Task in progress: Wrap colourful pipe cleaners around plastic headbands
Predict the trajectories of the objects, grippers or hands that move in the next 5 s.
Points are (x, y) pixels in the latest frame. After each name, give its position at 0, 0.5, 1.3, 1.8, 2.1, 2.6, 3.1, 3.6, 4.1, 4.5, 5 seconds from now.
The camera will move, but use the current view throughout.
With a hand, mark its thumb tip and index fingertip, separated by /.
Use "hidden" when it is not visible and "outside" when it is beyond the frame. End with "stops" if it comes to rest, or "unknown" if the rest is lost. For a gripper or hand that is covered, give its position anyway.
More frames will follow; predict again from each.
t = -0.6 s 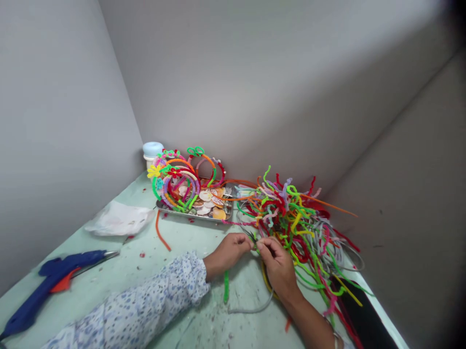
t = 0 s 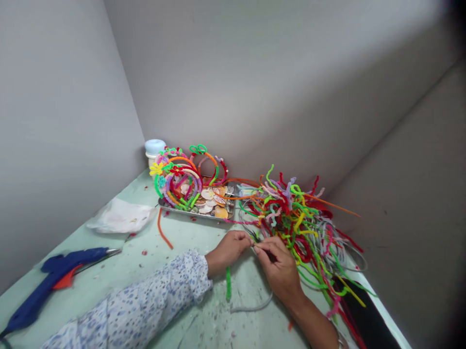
green and red wrapped headband: (229, 274) (226, 272) (228, 276) (226, 279) (224, 282) (223, 285) (223, 286) (226, 285) (228, 270) stops
left hand: (253, 243)/(254, 247) (255, 240)/(250, 246) (255, 243)/(256, 246) (256, 245)/(258, 246) (255, 246)/(256, 248) (253, 247)/(250, 248) (252, 246)/(250, 246) (250, 247)/(250, 247) (253, 233)/(256, 250) (253, 237)/(258, 248) (255, 237)/(255, 247)

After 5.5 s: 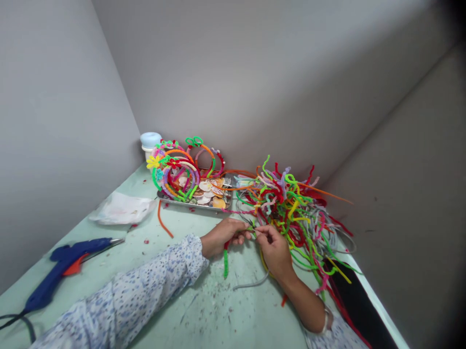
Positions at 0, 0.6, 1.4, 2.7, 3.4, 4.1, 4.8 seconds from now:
green and red wrapped headband: (226, 252) (226, 254) (226, 266) (229, 268) (229, 270) (229, 266) (227, 258)

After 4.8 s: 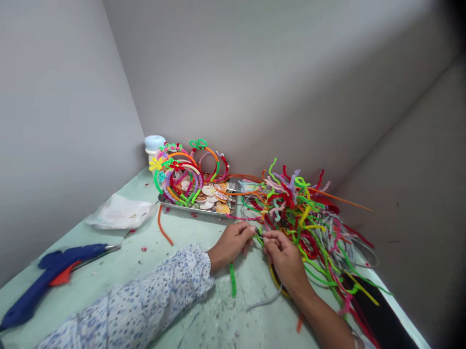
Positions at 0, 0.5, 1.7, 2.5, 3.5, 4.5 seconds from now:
green and red wrapped headband: (232, 270) (232, 274) (241, 246) (240, 250) (237, 261) (232, 262)
right hand: (266, 238)/(264, 236) (265, 240)/(263, 238) (274, 232)/(272, 232) (274, 232)/(271, 235) (269, 234)/(266, 238) (268, 236)/(264, 238)

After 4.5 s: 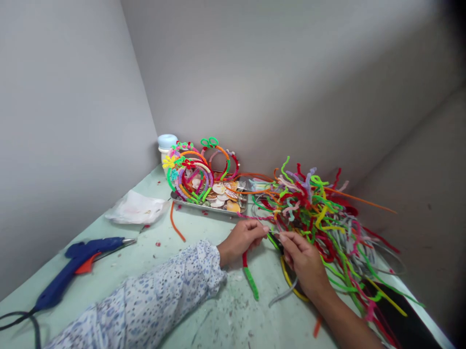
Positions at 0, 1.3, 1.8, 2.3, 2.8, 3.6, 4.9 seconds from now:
green and red wrapped headband: (245, 261) (245, 262) (245, 258) (246, 256) (245, 252) (246, 251) (248, 241)
left hand: (270, 228)/(265, 239) (269, 227)/(263, 234) (268, 223)/(263, 233) (265, 229)/(263, 230) (264, 220)/(269, 227) (261, 225)/(267, 227) (261, 217)/(266, 225)
right hand: (281, 236)/(277, 238) (286, 234)/(278, 233) (289, 234)/(280, 231) (290, 233)/(280, 229) (289, 235)/(278, 235) (290, 235)/(282, 232) (286, 236)/(282, 232)

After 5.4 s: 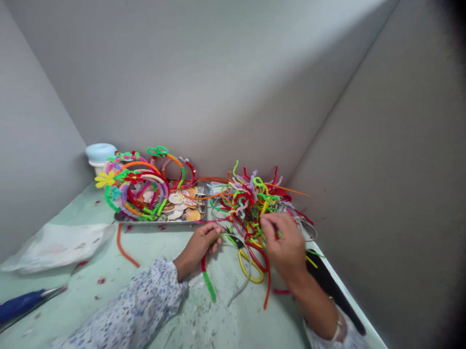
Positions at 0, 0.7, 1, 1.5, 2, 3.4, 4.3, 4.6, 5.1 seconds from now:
green and red wrapped headband: (203, 262) (203, 261) (205, 252) (203, 260) (205, 271) (210, 253) stops
grey pipe cleaner: (249, 271) (250, 274) (249, 272) (249, 271) (252, 281) hidden hidden hidden hidden
pink pipe cleaner: (284, 292) (300, 269) (301, 229) (343, 207) (285, 226) (253, 253) (267, 251) stops
left hand: (222, 229)/(224, 233) (223, 229)/(223, 233) (219, 224)/(224, 232) (223, 230)/(224, 233) (232, 239)/(232, 241) (258, 249)/(264, 270) (267, 248)/(274, 263) (265, 250)/(271, 266) (266, 251)/(270, 267)
right hand: (267, 222)/(261, 219) (292, 214)/(290, 217) (316, 202)/(312, 204) (400, 204)/(404, 201) (334, 203)/(330, 209) (286, 200)/(285, 204) (309, 194)/(313, 203) (299, 198)/(300, 204) (296, 209)/(294, 213)

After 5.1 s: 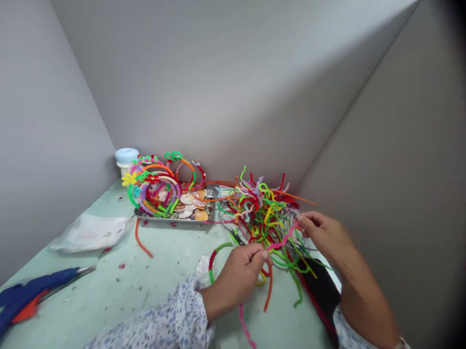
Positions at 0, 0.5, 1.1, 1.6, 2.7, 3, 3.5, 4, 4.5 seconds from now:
pink pipe cleaner: (268, 249) (276, 256) (272, 254) (273, 255) (263, 242) (271, 234) (280, 244) (286, 236) (294, 227)
left hand: (266, 252)/(270, 267) (274, 259)/(281, 276) (272, 260)/(280, 275) (272, 258)/(279, 272) (261, 238)/(272, 253) (261, 246)/(268, 255) (275, 258)/(279, 271) (271, 254)/(276, 268) (262, 245)/(267, 260)
right hand: (299, 217)/(296, 221) (317, 209)/(319, 214) (321, 205)/(322, 212) (308, 207)/(311, 216) (281, 210)/(281, 220) (298, 206)/(294, 212) (302, 206)/(300, 212) (312, 205)/(310, 210) (319, 205)/(317, 210)

